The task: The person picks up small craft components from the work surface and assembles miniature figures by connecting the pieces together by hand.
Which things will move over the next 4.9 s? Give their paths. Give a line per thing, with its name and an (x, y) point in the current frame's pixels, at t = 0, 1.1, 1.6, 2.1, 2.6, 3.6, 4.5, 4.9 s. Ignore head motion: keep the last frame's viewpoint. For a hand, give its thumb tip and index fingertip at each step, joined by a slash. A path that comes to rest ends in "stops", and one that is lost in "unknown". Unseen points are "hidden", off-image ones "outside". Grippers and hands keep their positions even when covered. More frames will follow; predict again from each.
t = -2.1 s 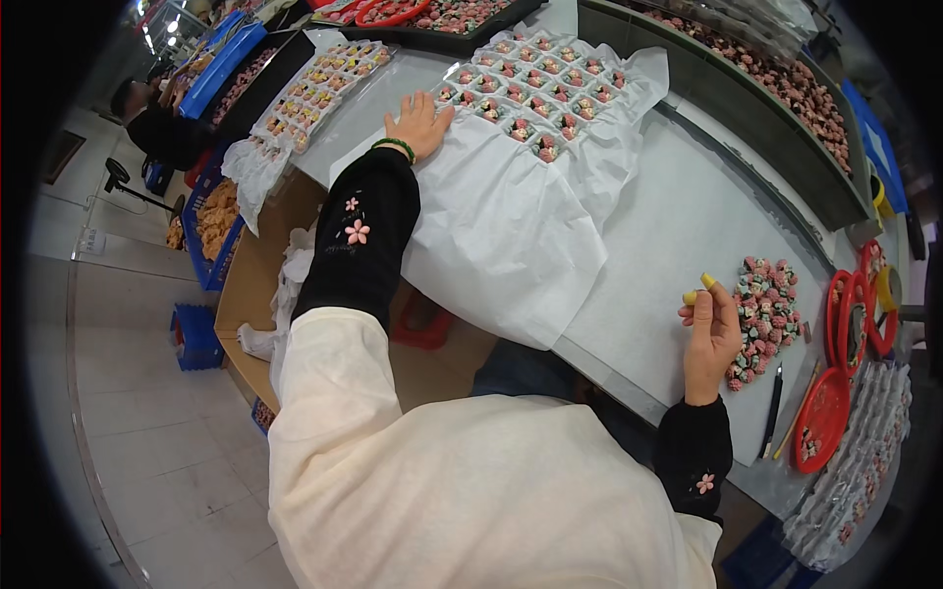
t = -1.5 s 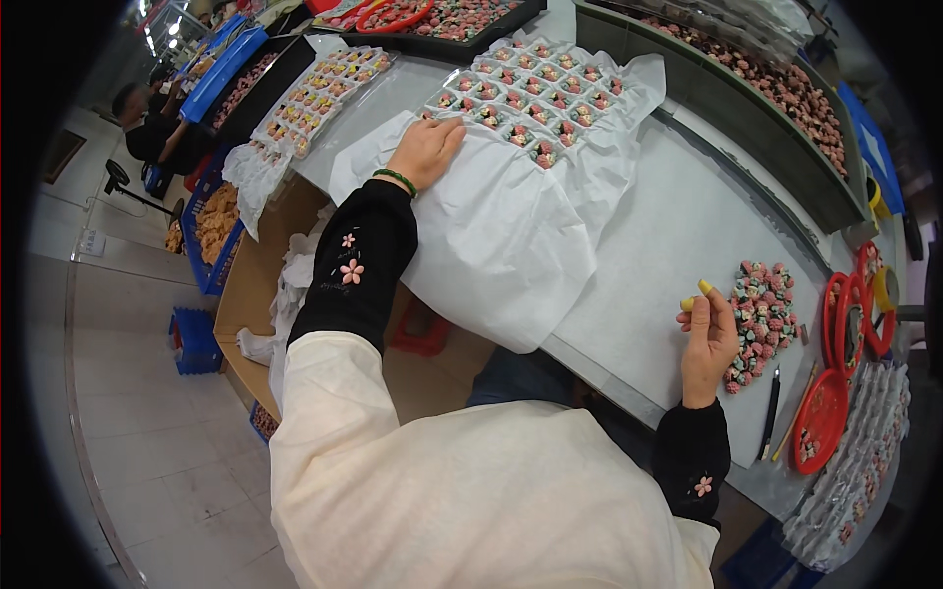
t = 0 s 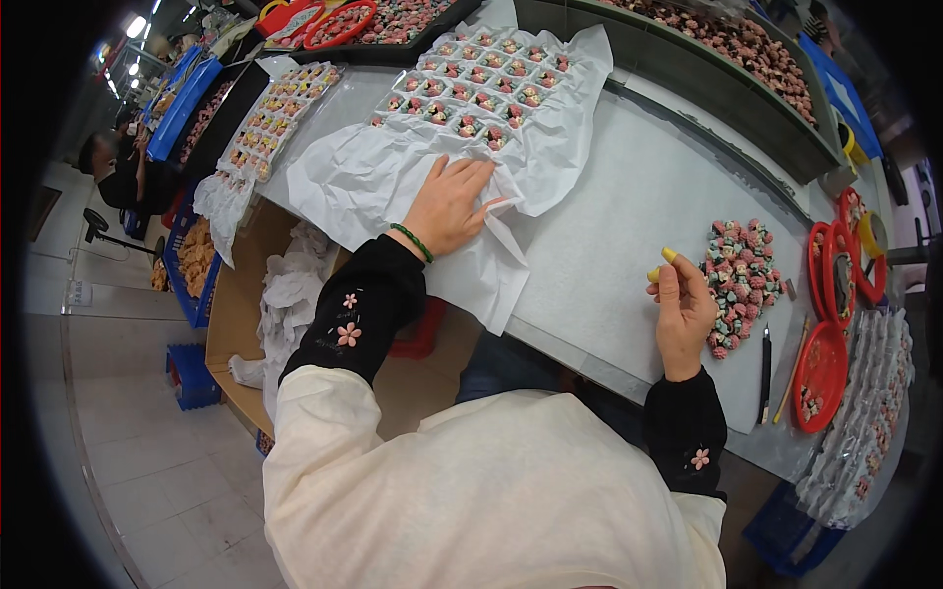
pile of pink and teal figurines: (741, 280) (730, 291) (710, 286) (705, 278) (697, 277) (717, 270) stops
small pink and teal figurine: hidden hidden hidden (613, 221) (633, 229) (673, 246) (640, 227) (618, 231)
left hand: (495, 202)/(492, 167) (678, 371)/(709, 273) (685, 358)/(700, 258) (682, 340)/(695, 255) (640, 257)/(650, 242) (659, 238)/(665, 224) (630, 207)/(645, 205) (614, 205)/(627, 200)
right hand: (665, 270)/(667, 253) (746, 227)/(756, 215) (691, 215)/(696, 207) (738, 271)/(752, 260) (742, 267)/(756, 259) (689, 264)/(696, 245) (682, 231)/(689, 214) (657, 207)/(659, 193)

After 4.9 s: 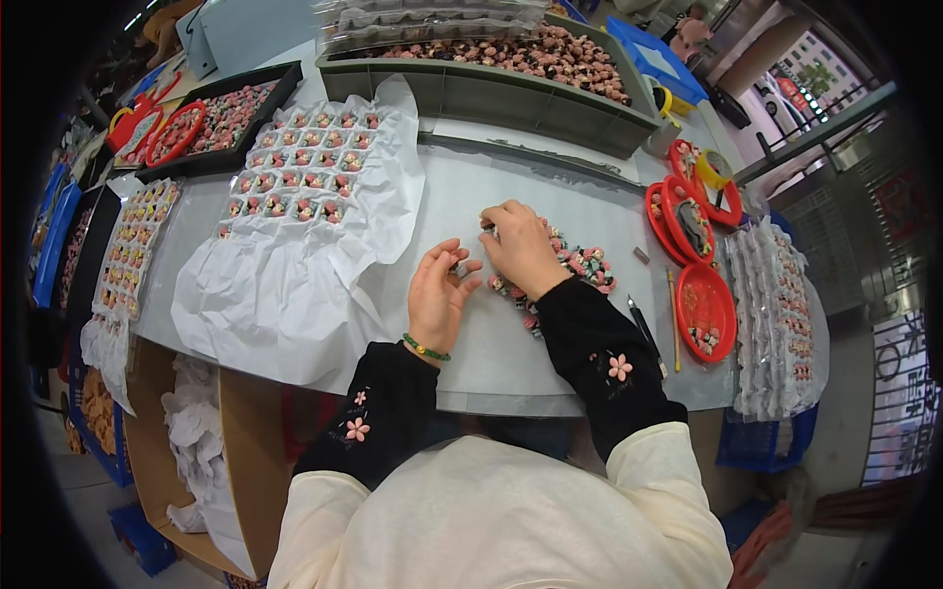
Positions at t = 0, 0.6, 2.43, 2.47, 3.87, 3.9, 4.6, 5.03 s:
small pink and teal figurine: (458, 271) hidden hidden hidden (491, 278) (490, 274) (479, 281) (469, 307)
small pink and teal figurine: (491, 230) (496, 273) (474, 298) (454, 297) (249, 233) stops
left hand: (446, 251)/(457, 241) (486, 264)/(495, 263) (471, 310)/(466, 268) (455, 304)/(448, 261) (491, 276)/(490, 262) (491, 276)/(489, 263) (467, 278)/(478, 261) (467, 278)/(482, 269)
right hand: (487, 236)/(486, 223) (503, 279)/(502, 265) (494, 303)/(491, 292) (495, 302)/(489, 290) (533, 293)/(532, 277) (533, 288)/(533, 273) (499, 295)/(512, 269) (517, 277)/(531, 264)

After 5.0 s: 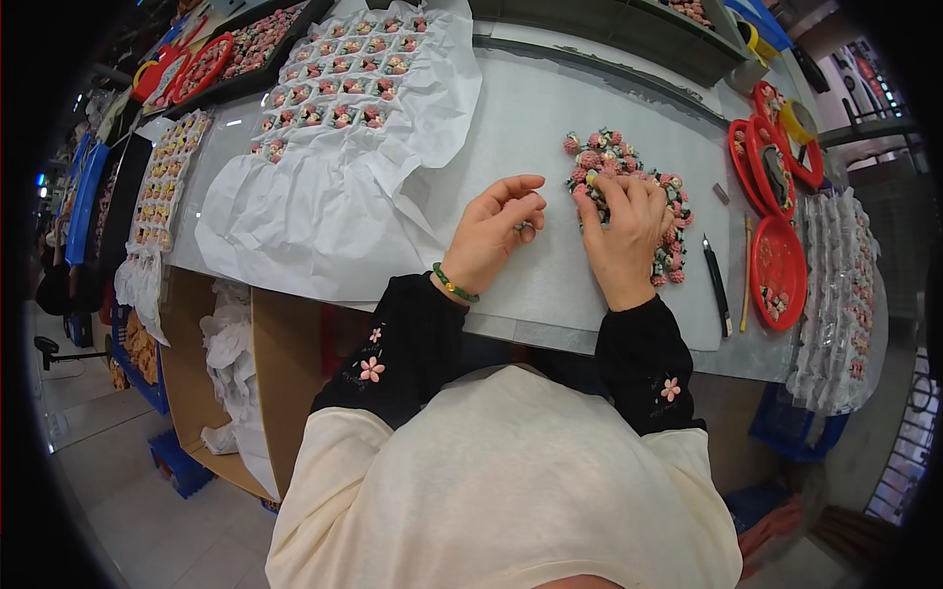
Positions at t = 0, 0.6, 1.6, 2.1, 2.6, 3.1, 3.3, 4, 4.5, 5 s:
small pink and teal figurine: hidden (555, 203) (552, 205) (542, 205) (538, 207) (532, 208) (548, 206) (557, 215) (557, 217) (550, 211)
wooden brush with yellow end: (746, 275) (746, 275) (746, 275) (746, 275) (746, 275) (738, 234) (728, 226) (651, 175) (661, 201) (638, 302)
left hand: (525, 191)/(542, 183) (543, 205)/(556, 192) (537, 200)/(553, 193) (527, 205)/(542, 191) (524, 203)/(537, 193) (519, 204)/(532, 189) (537, 201)/(551, 191) (548, 214)/(562, 206) (547, 211)/(561, 200) (537, 203)/(551, 201)
right hand: (582, 197)/(599, 183) (562, 215)/(573, 193) (577, 219)/(592, 194) (746, 226)/(750, 216) (748, 244)/(748, 232) (734, 243)/(735, 227) (764, 223)/(766, 201) (605, 186)/(593, 194) (600, 190)/(598, 194) (578, 269)/(582, 257)

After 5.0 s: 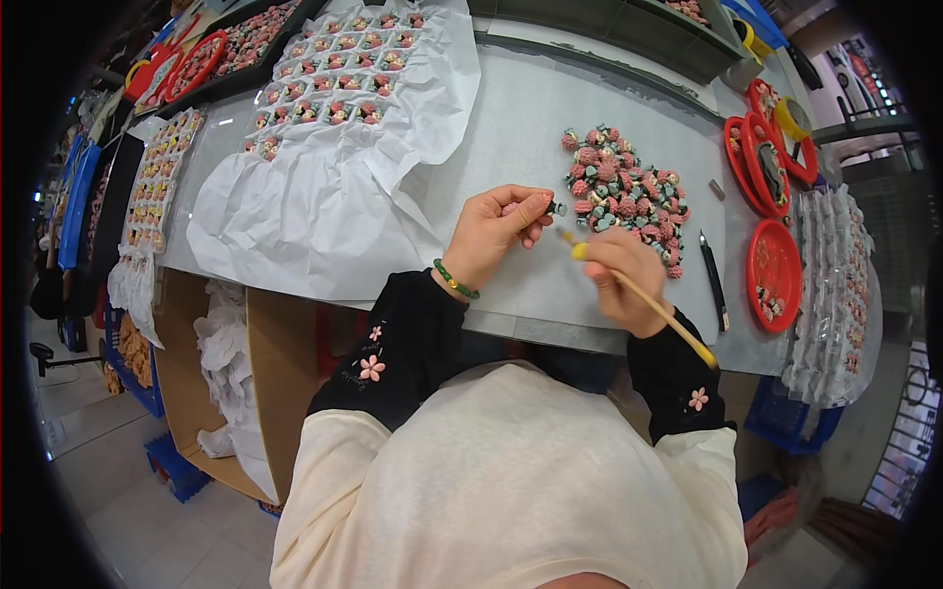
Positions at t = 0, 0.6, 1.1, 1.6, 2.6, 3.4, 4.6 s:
wooden brush with yellow end: (641, 297) (746, 250) (648, 287) (654, 299) (734, 229) stops
small red sanding block: (716, 188) (716, 188) (716, 188) (716, 188) (716, 188) (716, 188) (663, 180)
right hand: (580, 265)/(584, 252) (738, 211)/(742, 196) (590, 242)/(592, 233) (601, 258)/(607, 249) (715, 252)/(722, 229) (707, 249)/(718, 231) (672, 190)/(672, 175)

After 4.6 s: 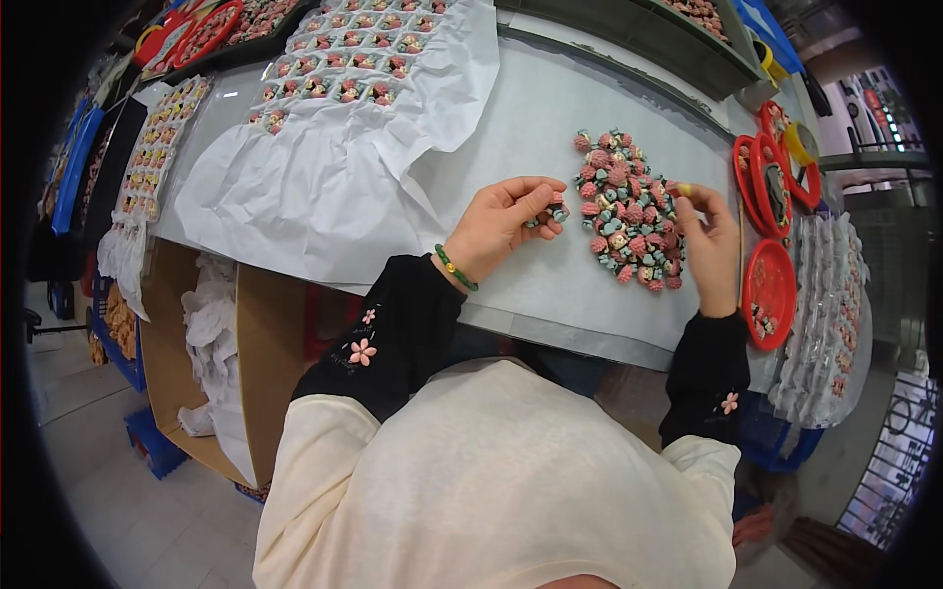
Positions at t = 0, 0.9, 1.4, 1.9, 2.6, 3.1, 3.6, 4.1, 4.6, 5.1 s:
small pink and teal figurine: (532, 222) (534, 216) (532, 210) (529, 210) (527, 206) (528, 209) (526, 207) (525, 206) (521, 206) hidden
small red sanding block: (673, 191) (576, 222) (593, 214) (589, 211) (581, 225) (584, 205) (628, 207) (593, 200) (698, 178) (706, 197)
left hand: (546, 191)/(561, 188) (571, 240)/(576, 208) (565, 225)/(569, 197) (560, 220)/(568, 197) (558, 209)/(567, 188) (562, 215)/(570, 191) (558, 208)/(567, 183) stops
right hand: (680, 202)/(682, 188) (592, 224)/(591, 214) (603, 221)/(605, 212) (599, 220)/(602, 214) (593, 230)/(596, 226) (591, 214)/(596, 206) (632, 215)/(637, 208) (606, 209)/(612, 204) (703, 181)/(712, 179) (728, 211)/(741, 207)

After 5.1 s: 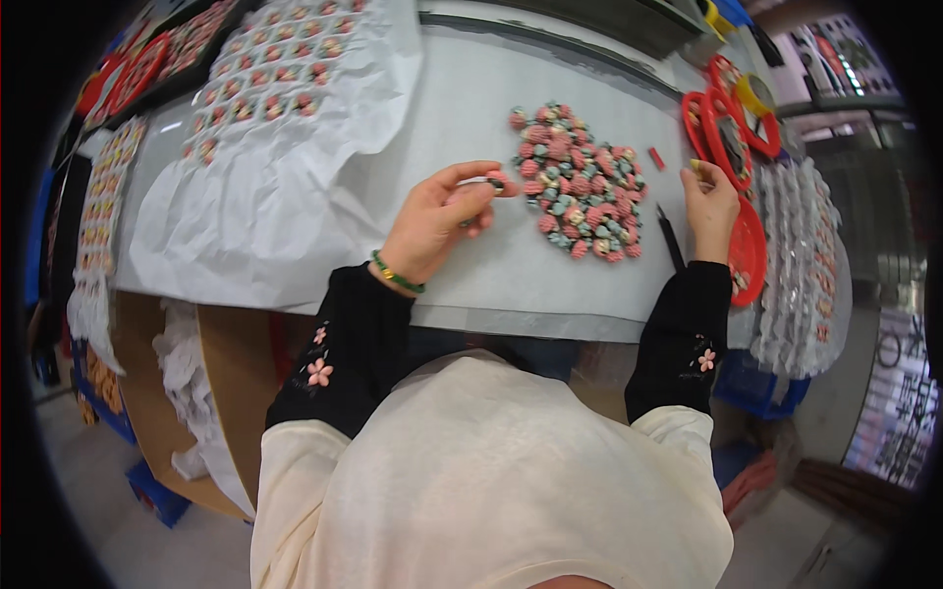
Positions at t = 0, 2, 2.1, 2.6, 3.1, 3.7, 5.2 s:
black craft knife: (672, 243) (677, 237) (675, 231) (616, 215) (501, 194) stops
right hand: (684, 170)/(697, 164) (677, 230)/(683, 216) (684, 228)/(686, 215) (556, 190)/(558, 170) (520, 198)/(527, 182) stops

